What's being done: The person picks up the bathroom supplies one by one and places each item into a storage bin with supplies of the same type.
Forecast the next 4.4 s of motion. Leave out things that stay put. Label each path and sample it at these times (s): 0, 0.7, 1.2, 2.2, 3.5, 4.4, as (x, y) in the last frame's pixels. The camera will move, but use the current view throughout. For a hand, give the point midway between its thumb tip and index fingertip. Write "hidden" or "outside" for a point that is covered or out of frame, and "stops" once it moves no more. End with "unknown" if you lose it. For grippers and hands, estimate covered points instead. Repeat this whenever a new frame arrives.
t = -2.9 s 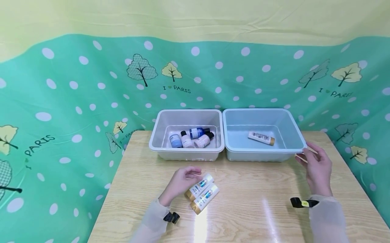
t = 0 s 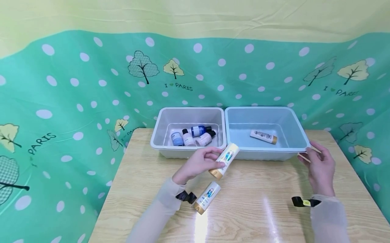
white shampoo bottle with gold cap: (224, 161) (248, 125) (260, 114) (254, 145) stops
left hand: (222, 161) (247, 124) (260, 112) (255, 117) (209, 178) (206, 195)

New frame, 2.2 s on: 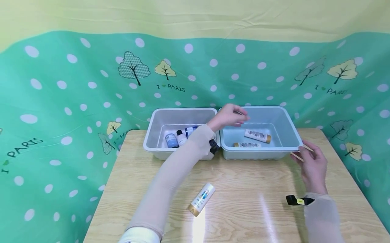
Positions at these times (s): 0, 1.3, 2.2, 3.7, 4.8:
white shampoo bottle with gold cap: (202, 199) (202, 199) (201, 200) (206, 200) (221, 157)
left hand: (248, 117) (203, 179) (200, 196) (207, 196) (221, 153)

